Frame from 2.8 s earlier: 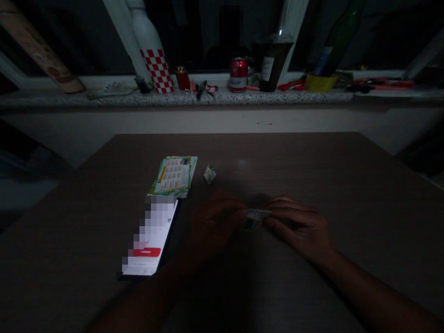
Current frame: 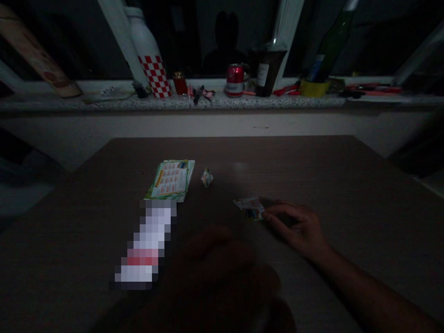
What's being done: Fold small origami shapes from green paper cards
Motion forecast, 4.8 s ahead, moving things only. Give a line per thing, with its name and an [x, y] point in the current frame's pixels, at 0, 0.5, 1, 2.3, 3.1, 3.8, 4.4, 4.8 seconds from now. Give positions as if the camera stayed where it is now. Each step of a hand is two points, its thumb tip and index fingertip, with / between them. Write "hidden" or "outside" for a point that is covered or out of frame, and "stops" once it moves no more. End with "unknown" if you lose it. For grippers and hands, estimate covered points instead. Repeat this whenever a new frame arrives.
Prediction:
partly folded printed paper card: [250, 208] [249, 207] [251, 214] [249, 226] [253, 229] [252, 227] [247, 213] [243, 215]
right hand: [266, 216]/[264, 217] [264, 216]/[261, 216] [261, 219]/[259, 220] [255, 235]/[254, 235] [254, 243]/[255, 243] [269, 229]/[271, 235] [267, 223]/[264, 221] [255, 236]/[247, 221]

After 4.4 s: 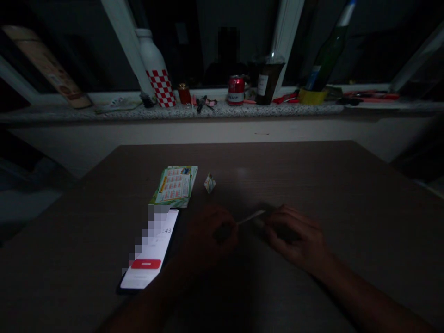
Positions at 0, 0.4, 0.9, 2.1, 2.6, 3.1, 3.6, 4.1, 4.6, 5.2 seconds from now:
partly folded printed paper card: [250, 218] [246, 220] [252, 228] [253, 233] [255, 226] [257, 240] [258, 240] [251, 229] [254, 228] [257, 225]
left hand: [233, 228]/[235, 229] [247, 236]/[249, 234] [246, 234]/[246, 233] [238, 228]/[238, 231] [226, 222]/[226, 225] [251, 241]/[254, 241] [256, 245]/[256, 250] [236, 234]/[239, 239] [240, 232]/[241, 235] [249, 249]/[259, 231]
right hand: [269, 228]/[266, 226] [258, 241]/[250, 226] [263, 233]/[260, 232] [267, 239]/[266, 245] [270, 234]/[268, 237] [263, 242]/[260, 246] [260, 245]/[261, 249] [277, 230]/[277, 234] [268, 233]/[268, 233] [267, 239]/[272, 244]

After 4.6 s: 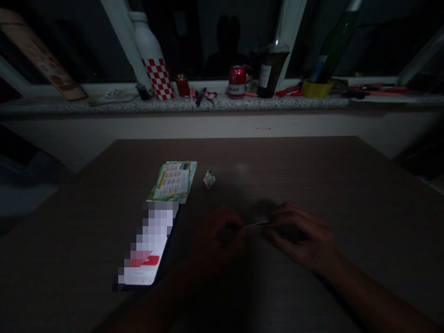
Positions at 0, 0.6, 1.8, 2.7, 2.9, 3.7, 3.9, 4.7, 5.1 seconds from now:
left hand: [240, 229]/[241, 232] [250, 247]/[260, 228] [244, 252]/[260, 246] [234, 247]/[249, 249] [234, 247]/[246, 248] [240, 233]/[240, 234] [241, 230]/[240, 232] [244, 228]/[242, 228] [243, 227]/[240, 226]
right hand: [270, 230]/[270, 230] [268, 236]/[274, 241] [274, 235]/[267, 237] [259, 241]/[249, 232] [257, 241]/[247, 231] [258, 240]/[248, 231] [259, 240]/[248, 231] [256, 238]/[249, 226] [256, 239]/[248, 224]

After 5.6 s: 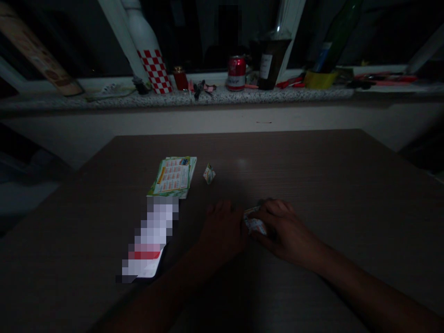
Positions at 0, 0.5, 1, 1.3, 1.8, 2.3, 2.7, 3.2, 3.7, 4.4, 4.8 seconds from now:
left hand: [243, 222]/[241, 219] [242, 220]/[240, 219] [241, 220]/[240, 218] [241, 222]/[240, 218] [241, 221]/[239, 219] [241, 222]/[239, 218] [241, 221]/[239, 218] [244, 222]/[239, 218] [251, 228]/[238, 218] [236, 224]/[231, 224] [220, 219]/[224, 218]
right hand: [256, 234]/[248, 219] [260, 224]/[254, 207] [261, 222]/[252, 204] [260, 223]/[251, 205] [261, 222]/[252, 211] [254, 226]/[244, 217] [255, 228]/[243, 218] [256, 228]/[244, 218] [258, 229]/[244, 218] [256, 230]/[245, 218] [258, 233]/[245, 217]

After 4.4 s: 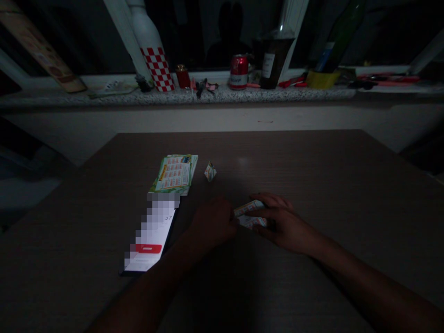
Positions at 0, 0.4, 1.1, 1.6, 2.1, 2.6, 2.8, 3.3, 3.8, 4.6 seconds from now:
left hand: [236, 220]/[232, 220] [221, 215]/[225, 214] [243, 226]/[249, 215] [245, 217]/[246, 220] [247, 221]/[247, 223] [252, 223]/[250, 226] [253, 224]/[249, 226] [254, 221]/[249, 226] [244, 216]/[243, 219] [250, 223]/[252, 212]
right hand: [257, 226]/[246, 214] [259, 229]/[245, 213] [257, 228]/[243, 215] [265, 221]/[259, 219] [265, 222]/[262, 223] [262, 227]/[258, 228] [262, 227]/[256, 229] [262, 229]/[258, 230] [262, 227]/[259, 230] [270, 221]/[267, 224]

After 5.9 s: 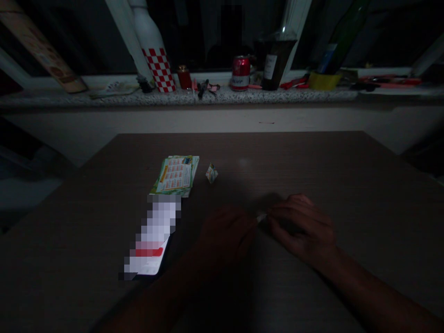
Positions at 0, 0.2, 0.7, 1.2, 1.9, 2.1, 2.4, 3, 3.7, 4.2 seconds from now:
partly folded printed paper card: [261, 217] [263, 219] [266, 219] [268, 220] [274, 215] [277, 219] [268, 209] [257, 217] [254, 217] [259, 214]
left hand: [252, 226]/[254, 228] [251, 228]/[257, 230] [249, 228]/[257, 230] [250, 227]/[259, 229] [255, 226]/[260, 225] [253, 226]/[261, 223] [244, 218]/[253, 215] [250, 221]/[251, 219] [243, 213]/[243, 214] [223, 199]/[223, 200]
right hand: [272, 218]/[268, 218] [273, 216]/[270, 215] [269, 220]/[269, 217] [267, 221]/[269, 217] [266, 219]/[273, 198] [266, 223]/[270, 195] [270, 215]/[271, 192] [268, 224]/[264, 224] [267, 226]/[263, 227] [274, 214]/[274, 215]

